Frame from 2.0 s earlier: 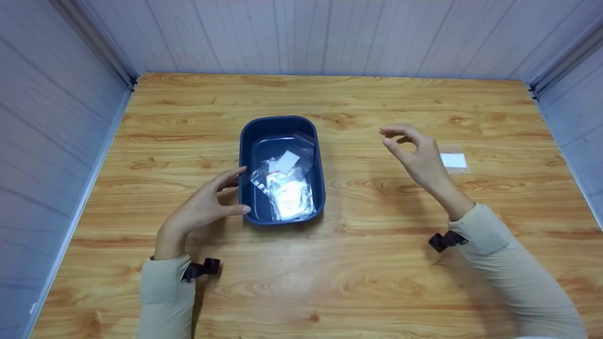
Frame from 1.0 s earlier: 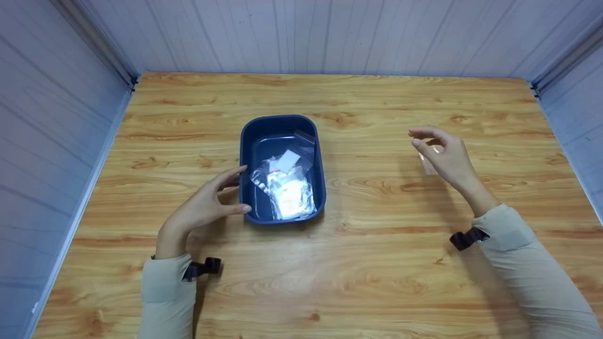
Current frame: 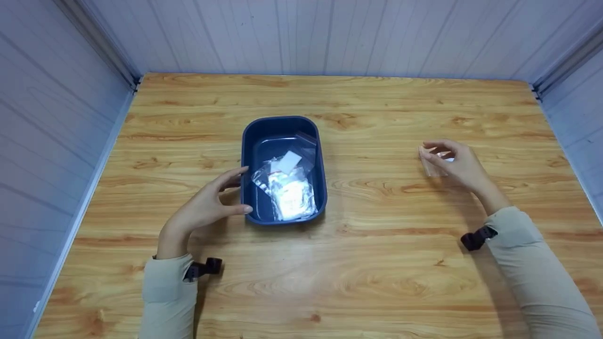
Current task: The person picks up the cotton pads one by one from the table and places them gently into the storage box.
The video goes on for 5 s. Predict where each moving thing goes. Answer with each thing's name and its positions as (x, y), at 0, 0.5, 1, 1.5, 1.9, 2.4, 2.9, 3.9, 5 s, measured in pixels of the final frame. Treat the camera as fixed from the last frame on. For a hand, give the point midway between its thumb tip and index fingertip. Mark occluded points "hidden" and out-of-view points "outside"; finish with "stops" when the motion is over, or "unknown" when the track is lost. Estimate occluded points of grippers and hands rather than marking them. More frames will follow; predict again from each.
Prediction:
cotton pad in a clear zip bag: (443, 160) (443, 160) (443, 162) (442, 162) (441, 159) (440, 155) (443, 153) (440, 145) (417, 150)
right hand: (422, 147) (423, 155) (422, 163) (421, 165) (425, 164) (436, 157) (445, 148) (449, 139) (433, 140)

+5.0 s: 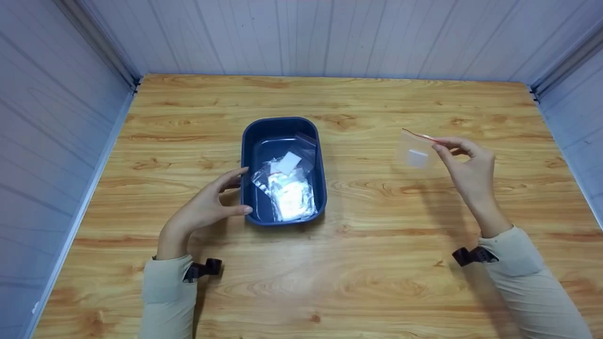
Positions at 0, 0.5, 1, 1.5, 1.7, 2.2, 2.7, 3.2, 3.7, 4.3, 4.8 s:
cotton pad in a clear zip bag: (416, 151) (403, 153) (387, 156) (374, 155) (368, 156) (346, 157) (324, 157) (306, 154) (290, 164) (288, 168) (286, 179)
right hand: (432, 141) (420, 145) (405, 148) (393, 148) (388, 148) (366, 149) (344, 148) (326, 147) (308, 153) (302, 154) (298, 163)

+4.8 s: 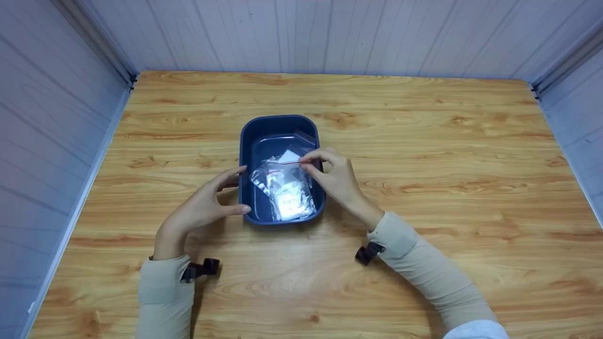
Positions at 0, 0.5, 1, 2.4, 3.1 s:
right hand: (297, 162) (297, 165) (303, 164) (357, 160) (397, 155)

